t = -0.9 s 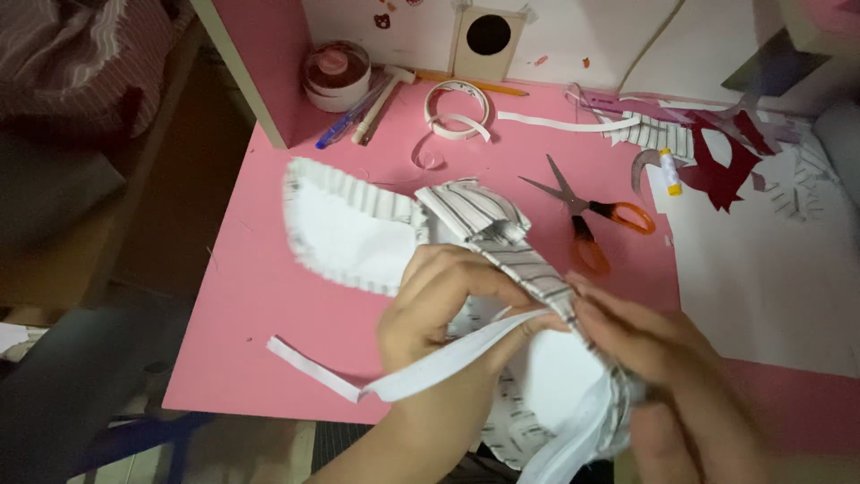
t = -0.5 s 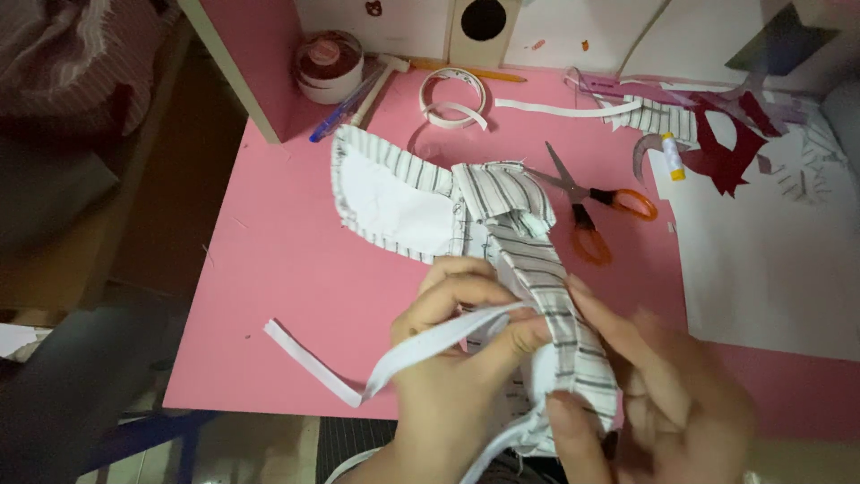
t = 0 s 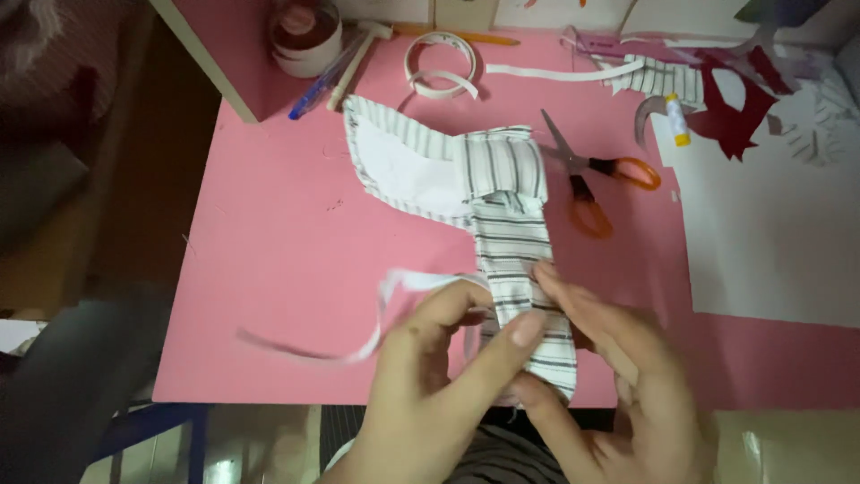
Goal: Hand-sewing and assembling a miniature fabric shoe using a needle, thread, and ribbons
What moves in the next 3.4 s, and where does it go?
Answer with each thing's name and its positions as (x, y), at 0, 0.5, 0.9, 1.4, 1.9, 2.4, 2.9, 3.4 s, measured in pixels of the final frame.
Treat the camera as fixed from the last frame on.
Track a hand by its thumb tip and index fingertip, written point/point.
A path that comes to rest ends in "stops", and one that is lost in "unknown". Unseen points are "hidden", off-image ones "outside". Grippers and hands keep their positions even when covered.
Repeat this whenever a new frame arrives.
striped fabric shoe: (486, 215) (444, 265) (448, 267) (419, 295) (397, 286) (426, 325) (426, 310) (423, 303)
knotted white ribbon: (406, 281) (381, 290) (370, 302) (381, 325) (510, 321) (527, 338) (525, 345) (537, 357)
left hand: (519, 314)/(508, 342) (510, 308)/(488, 366) (506, 310)/(512, 355) (508, 329)/(467, 385) (479, 319)/(478, 367) (513, 359)/(534, 346) (500, 337)/(479, 401) (474, 322)/(478, 343)
right hand: (523, 382)/(566, 287) (557, 356)/(561, 282) (537, 360)/(544, 298) (572, 334)/(557, 292) (559, 308)/(540, 326) (542, 344)/(532, 333) (534, 348)/(535, 340) (544, 342)/(540, 340)

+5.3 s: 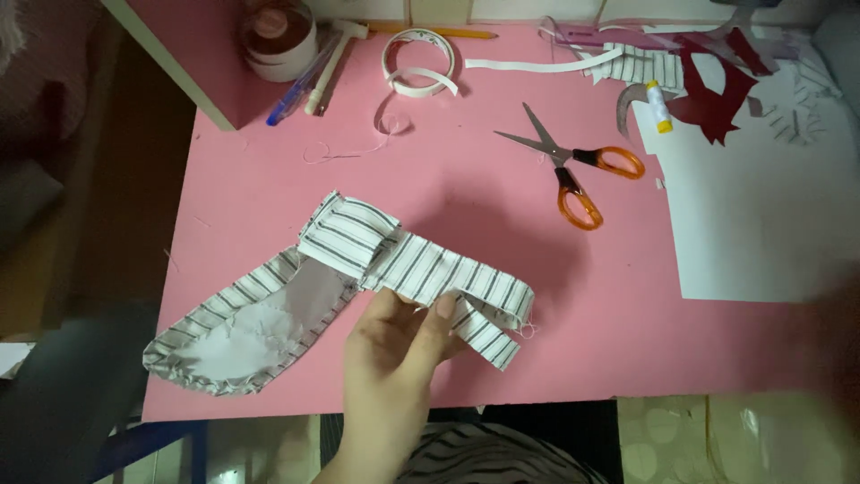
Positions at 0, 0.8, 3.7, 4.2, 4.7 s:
knotted white ribbon: hidden (546, 318) (580, 275) (578, 282) (580, 271)
left hand: (447, 302)/(450, 284) (470, 317)/(464, 299) outside unknown

